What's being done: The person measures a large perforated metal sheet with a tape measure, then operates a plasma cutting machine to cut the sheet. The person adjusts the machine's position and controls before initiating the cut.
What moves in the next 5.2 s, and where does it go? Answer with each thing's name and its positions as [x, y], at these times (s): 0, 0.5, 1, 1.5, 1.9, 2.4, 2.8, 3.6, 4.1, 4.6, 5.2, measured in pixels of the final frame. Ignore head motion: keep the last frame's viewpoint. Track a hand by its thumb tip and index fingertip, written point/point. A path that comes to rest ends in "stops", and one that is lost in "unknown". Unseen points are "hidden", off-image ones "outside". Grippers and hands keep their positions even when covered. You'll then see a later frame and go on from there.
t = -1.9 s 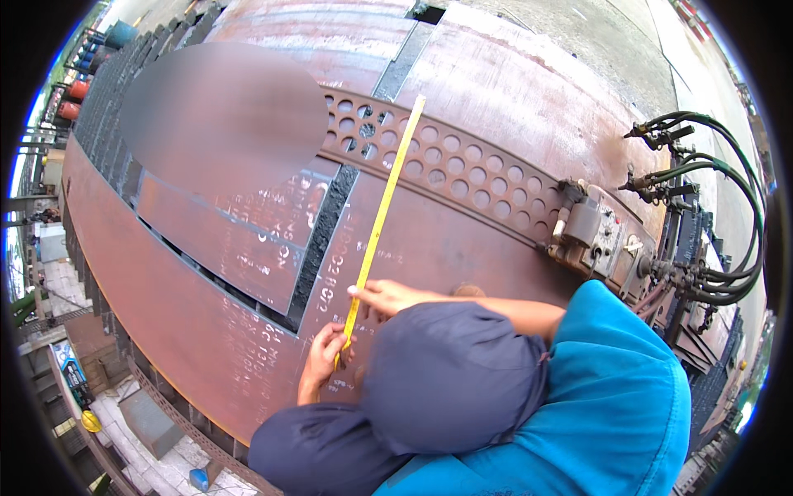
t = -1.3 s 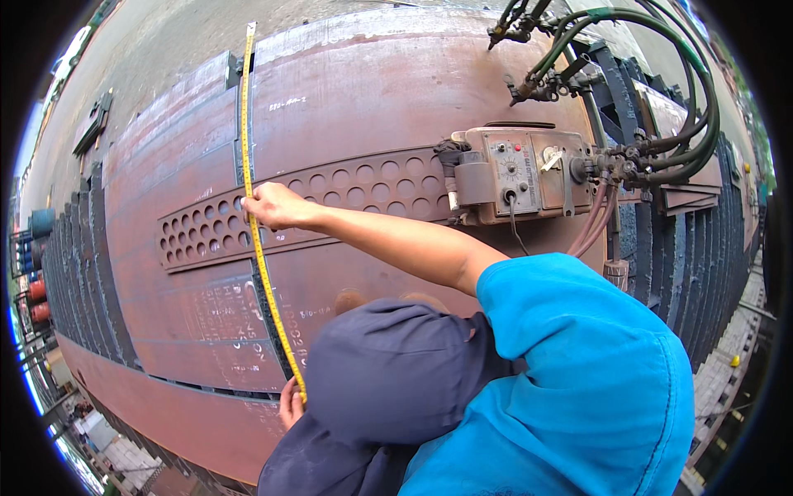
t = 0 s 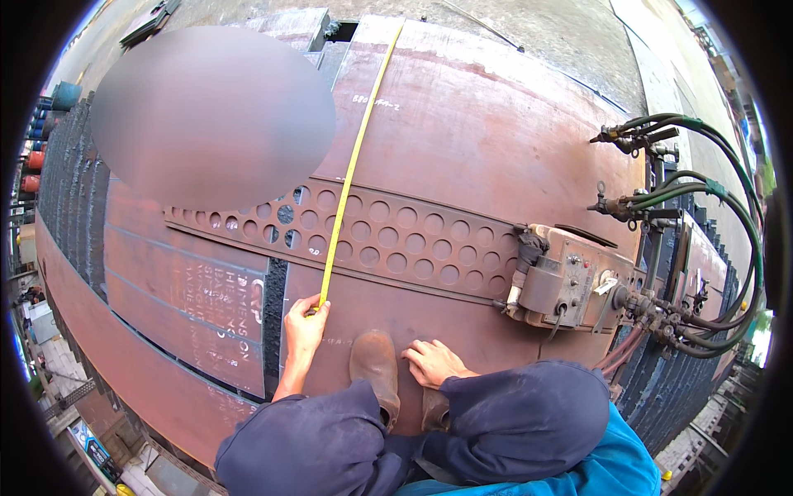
yellow tape measure: [315, 310] [318, 325] [317, 328] [316, 328] [318, 329] [318, 328] [318, 327] [322, 322] [325, 325] [320, 334] [319, 334]
left hand: [327, 305]/[319, 296] [329, 318]/[320, 307] [326, 321]/[322, 308] [326, 323]/[322, 309] [327, 324]/[323, 309] [326, 325]/[322, 309] [326, 325]/[322, 310] [329, 317]/[325, 304] [332, 320]/[328, 306] [330, 330]/[326, 312] [328, 330]/[326, 313]
right hand: [414, 364]/[406, 356] [417, 367]/[410, 359] [418, 369]/[410, 362] [417, 371]/[411, 363] [416, 371]/[411, 363] [417, 370]/[412, 364] [417, 370]/[412, 364] [425, 362]/[423, 358] [414, 353]/[408, 337] [416, 362]/[411, 349] [417, 364]/[412, 354]

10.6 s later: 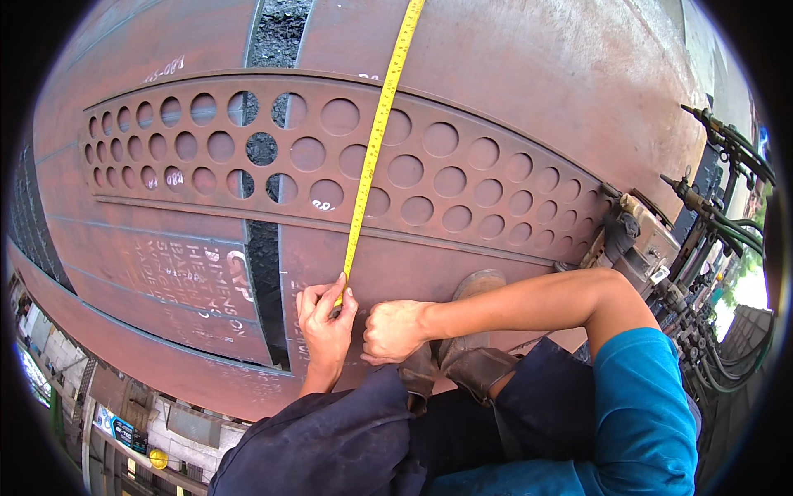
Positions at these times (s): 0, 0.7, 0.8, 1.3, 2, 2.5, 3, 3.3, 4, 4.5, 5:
yellow tape measure: [337, 305] [337, 307] [337, 308] [340, 310] [340, 308] [341, 300] [342, 300] [343, 300] [423, 247] [704, 255] [699, 434]
left hand: [347, 296]/[343, 276] [348, 299]/[343, 279] [349, 300]/[344, 279] [351, 301]/[347, 281] [351, 298]/[347, 280] [353, 291]/[348, 275] [353, 291]/[348, 273] [354, 293]/[349, 275] [408, 234]/[440, 223] [610, 207]/[598, 183] [583, 199]/[579, 200]
right hand: [367, 361]/[389, 343] [367, 361]/[388, 344] [367, 361]/[388, 344] [366, 360]/[387, 344] [367, 353]/[384, 340] [368, 345]/[386, 333] [368, 346]/[386, 333] [368, 347]/[387, 334] [401, 280]/[441, 205] [727, 238]/[694, 235] [714, 433]/[713, 418]

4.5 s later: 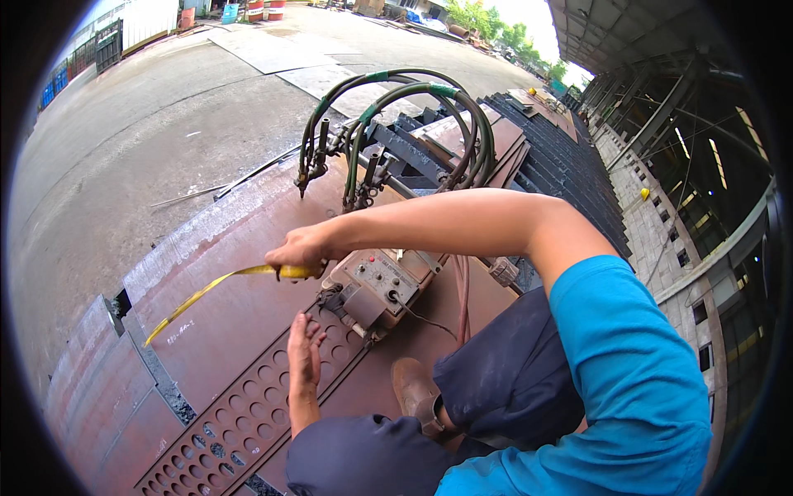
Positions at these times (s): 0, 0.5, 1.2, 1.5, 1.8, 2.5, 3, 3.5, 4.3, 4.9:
yellow tape measure: [295, 269] [527, 153] [471, 230] [418, 218] [416, 223] [464, 264] stops
portable cutting machine with torches and hoses: [378, 285] [383, 278] [366, 294] [354, 319] [362, 294] [375, 285] [375, 285] [375, 285] [375, 285] [349, 306]
left hand: [297, 317]/[306, 309] [328, 314]/[337, 312] [303, 351]/[307, 342] [275, 382]/[280, 375] [292, 369]/[292, 373] [301, 380]/[301, 387] [300, 382]/[301, 389] [299, 384]/[300, 391] [288, 392]/[290, 394] [281, 377]/[282, 373]
right hand: [270, 265]/[285, 278] [518, 127]/[506, 141] [465, 214]/[460, 222] [411, 205]/[408, 215] [411, 211]/[409, 219] [458, 257]/[459, 256] [457, 258]/[459, 257] [456, 259]/[458, 257] [455, 261]/[458, 258] [461, 249]/[457, 251]

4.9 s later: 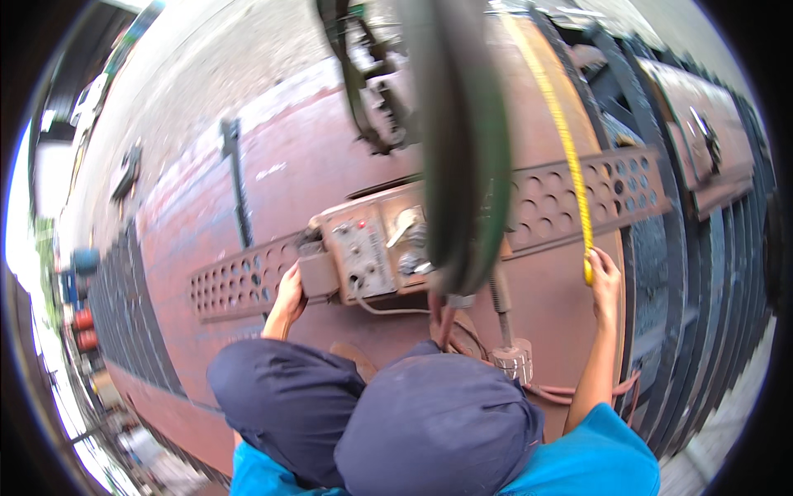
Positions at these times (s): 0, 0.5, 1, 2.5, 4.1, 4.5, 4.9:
yellow tape measure: [590, 268] [722, 214] [219, 278] [267, 332] hidden hidden [554, 325]
portable cutting machine with torches and hoses: [378, 246] [388, 242] [400, 249] [382, 249] [383, 246] [392, 245] [381, 250]
left hand: [304, 262]/[314, 255] [318, 251]/[332, 250] [324, 260]/[337, 249] [350, 351]/[349, 345] [310, 248]/[337, 248] [308, 249]/[330, 248] [289, 255]/[298, 248]

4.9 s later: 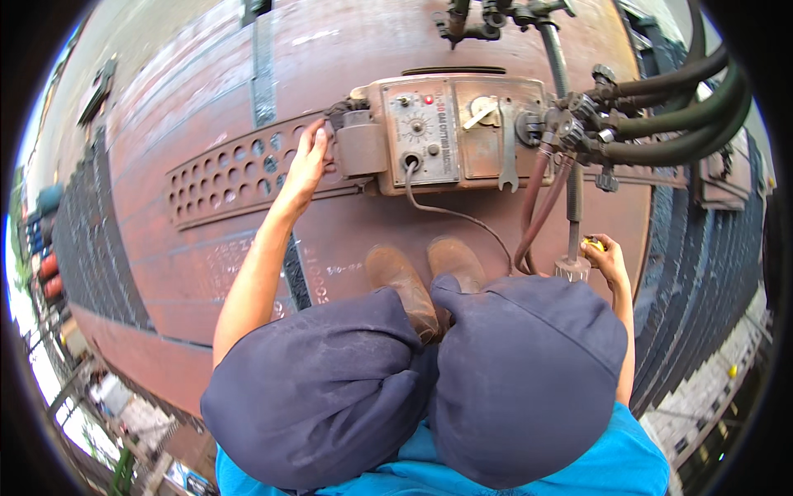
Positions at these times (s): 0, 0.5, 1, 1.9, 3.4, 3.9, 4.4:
portable cutting machine with torches and hoses: [446, 134] [448, 133] [445, 132] [441, 134] [401, 131] [458, 67] [435, 128]
left hand: [325, 129]/[330, 125] [373, 105]/[365, 98] [337, 104]/[333, 96] [368, 171]/[351, 176] [297, 332]/[298, 316] [287, 393]/[287, 388] [170, 346]/[174, 345]
right hand: [585, 246]/[588, 242] [582, 185]/[588, 174] [581, 184]/[583, 172] [594, 130]/[591, 120] [363, 191]/[353, 156] [340, 111]/[354, 86] [362, 151]/[354, 109]

